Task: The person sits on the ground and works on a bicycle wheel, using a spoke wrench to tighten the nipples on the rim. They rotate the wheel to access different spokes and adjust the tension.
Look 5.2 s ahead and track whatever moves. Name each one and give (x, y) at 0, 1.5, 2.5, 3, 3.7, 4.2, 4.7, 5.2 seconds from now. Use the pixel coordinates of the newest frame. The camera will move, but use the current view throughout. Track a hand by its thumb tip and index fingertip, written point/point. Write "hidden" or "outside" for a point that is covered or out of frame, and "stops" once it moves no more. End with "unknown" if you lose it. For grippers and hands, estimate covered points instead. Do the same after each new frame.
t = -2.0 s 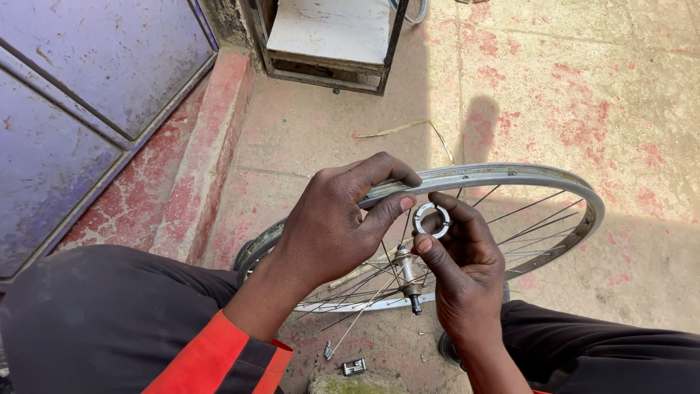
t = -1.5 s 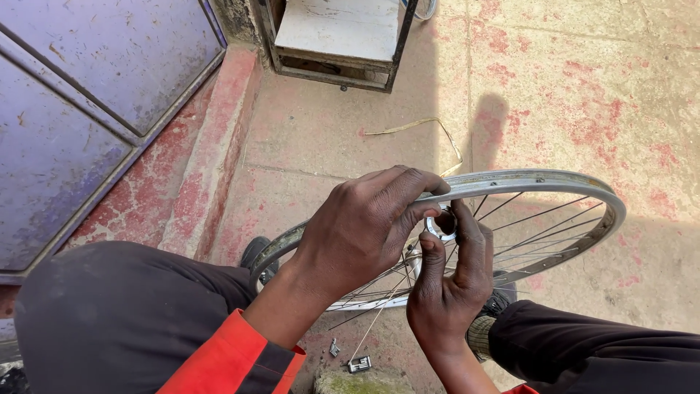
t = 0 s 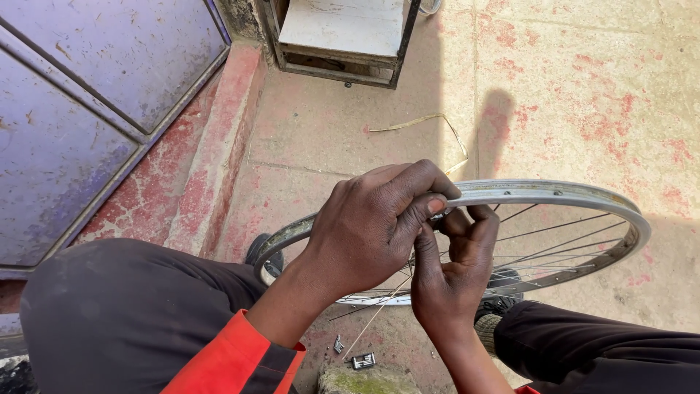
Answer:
silver spoked bicycle wheel: (443, 246) (431, 245) (429, 246) (421, 249) (427, 248) stops
round metal spoke wrench: (440, 217) (453, 208) (448, 208) (450, 209) (454, 211) (452, 215) (452, 213) hidden
left hand: (437, 205)/(439, 201) (436, 196)/(428, 180) (433, 192)/(433, 175) (430, 195)/(433, 174) (432, 202)/(441, 175) (433, 199)/(426, 183) (428, 201)/(439, 184) (436, 203)/(432, 197)
right hand: (419, 229)/(456, 199) (462, 210)/(476, 201) (454, 213)/(483, 206) (427, 227)/(463, 195) (463, 220)/(447, 206) (463, 218)/(465, 200) (459, 222)/(453, 202) (452, 219)/(448, 203)

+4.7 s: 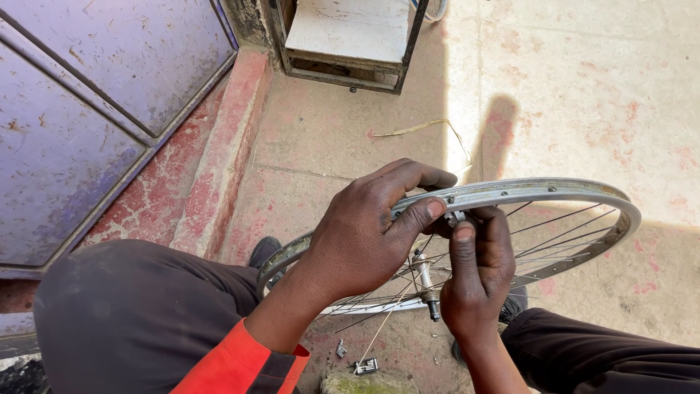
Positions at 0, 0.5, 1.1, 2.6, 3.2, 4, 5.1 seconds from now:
round metal spoke wrench: (456, 218) hidden hidden (478, 239) (478, 244) (482, 247) (483, 247)
left hand: (434, 206)/(443, 189) (441, 208)/(436, 201) (440, 201)/(449, 210) (419, 221)/(425, 218) (421, 216)/(425, 216) (422, 224)/(446, 208) (425, 228)/(442, 215)
right hand: (463, 227)/(457, 207) (456, 223)/(452, 208) (444, 224)/(450, 199) (470, 234)/(470, 243) (472, 239)/(470, 246) (477, 238)/(474, 251) (477, 245)/(474, 250)

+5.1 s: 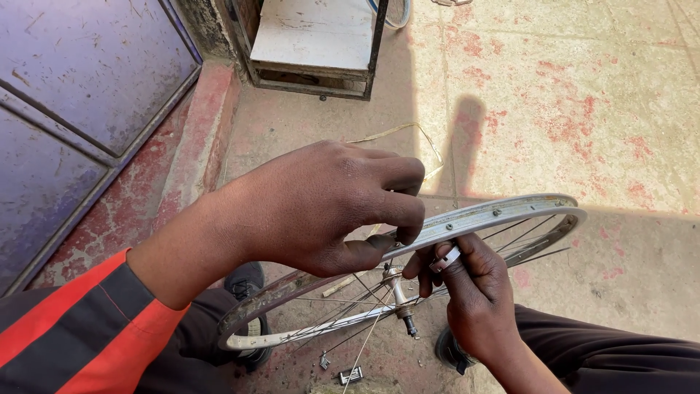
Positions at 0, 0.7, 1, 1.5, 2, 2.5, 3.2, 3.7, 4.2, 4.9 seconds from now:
left hand: (377, 246)/(392, 232) (364, 245)/(393, 233) (377, 240)/(383, 231) (380, 241)/(382, 239) (377, 246)/(381, 244) (366, 251)/(388, 249) (371, 247)/(376, 241) (366, 256)/(377, 250) (364, 255)/(372, 243) (363, 254)/(376, 250)
right hand: (440, 256)/(437, 261) (437, 258)/(435, 267) (437, 256)/(429, 263) (437, 258)/(436, 267) (436, 258)/(429, 267) (436, 262)/(435, 266) (434, 263)/(434, 272) (434, 259)/(420, 266) (432, 263)/(431, 272) (432, 267)/(429, 272)

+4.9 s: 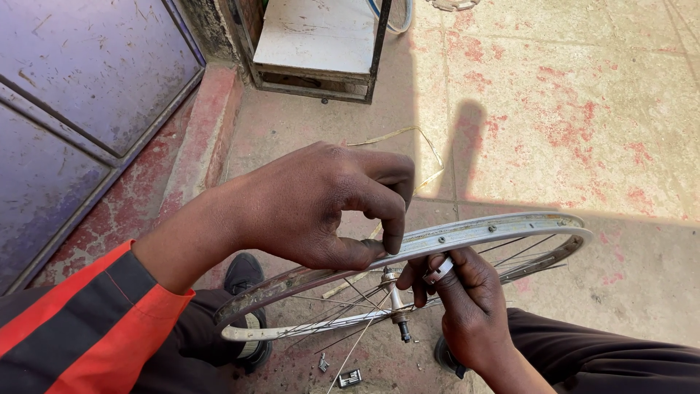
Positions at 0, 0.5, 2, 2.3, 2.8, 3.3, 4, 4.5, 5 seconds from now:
silver spoked bicycle wheel: (394, 280) (393, 280) (392, 280) (391, 280) (392, 281) (391, 281) (390, 282) (391, 282) (428, 274)
round metal spoke wrench: (440, 270) (439, 271) (436, 271) (436, 272) (437, 272) (436, 272) (436, 271) (436, 271) (440, 247)
small metal spoke nipple: hidden hidden (382, 252) (383, 252) (384, 253) (391, 251) (400, 247) hidden hidden
left hand: (366, 255)/(379, 251) (367, 255)/(368, 238) (359, 257)/(379, 248) (362, 256)/(373, 249) (360, 259)/(385, 251) (367, 256)/(372, 251) (371, 259)/(366, 240) (366, 259)/(396, 252) (406, 329)/(403, 313)
right hand: (434, 269)/(430, 274) (434, 271)/(430, 276) (431, 270)/(428, 275) (431, 270)/(428, 275) (433, 271)/(427, 275) (430, 271)/(427, 275) (430, 270)/(425, 275) (432, 268)/(426, 274) (436, 244)/(416, 236)

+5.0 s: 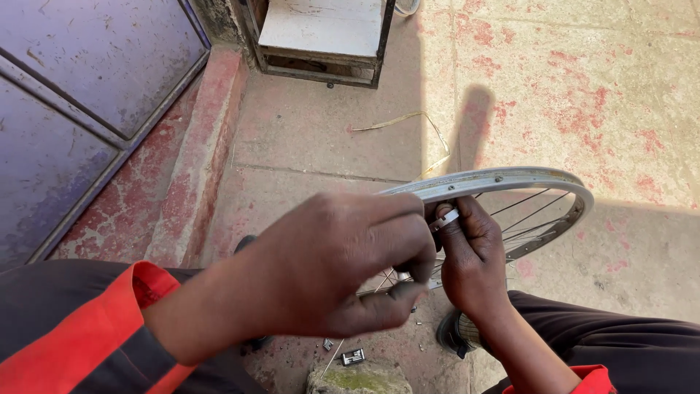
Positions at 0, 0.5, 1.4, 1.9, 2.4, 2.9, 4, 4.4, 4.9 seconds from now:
silver spoked bicycle wheel: (432, 246) (401, 252) (398, 253) (403, 253) (406, 254) (406, 249) (404, 248) stops
round metal spoke wrench: (445, 220) (440, 212) (454, 225) (396, 227) (389, 223) (392, 215) (405, 212) (398, 210) (394, 217)
left hand: (409, 289)/(407, 272) (401, 380)/(420, 377) (350, 203)/(361, 212) (362, 205)/(384, 194) (378, 212)/(380, 201) (381, 209)/(382, 200) (392, 212)/(393, 201) (381, 206)/(385, 198) (380, 209)/(386, 201)
right hand: (441, 217)/(422, 209) (435, 211)/(422, 212) (461, 219)/(487, 196) (402, 227)/(405, 215) (398, 231)/(378, 219) (389, 237)/(410, 197) (406, 221)/(395, 209) (418, 222)/(388, 203) (397, 229)/(393, 200)

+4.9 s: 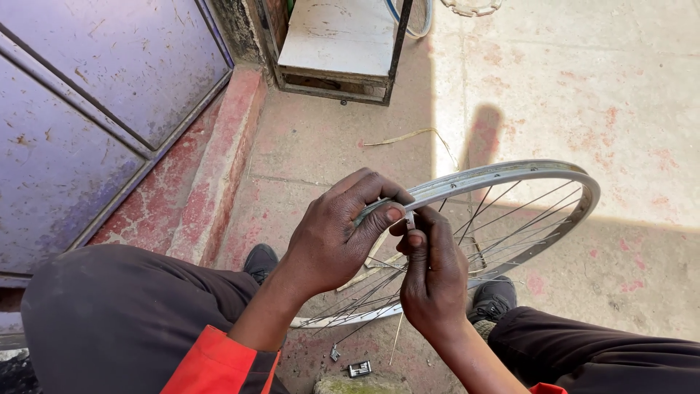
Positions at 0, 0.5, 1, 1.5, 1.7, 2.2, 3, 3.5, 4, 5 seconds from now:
left hand: (398, 212)/(403, 205) (402, 220)/(405, 213) (400, 218)/(405, 209) (405, 223)/(411, 216) (400, 215)/(406, 202) (400, 221)/(412, 198) (405, 243)/(413, 206) (405, 239)/(414, 211) stops
right hand: (413, 231)/(409, 206) (437, 221)/(406, 218) (387, 243)/(418, 208) (434, 227)/(420, 221) (414, 240)/(423, 204) (419, 232)/(410, 214) (426, 233)/(419, 222) (399, 247)/(432, 212) (420, 231)/(406, 216) (423, 227)/(437, 216)

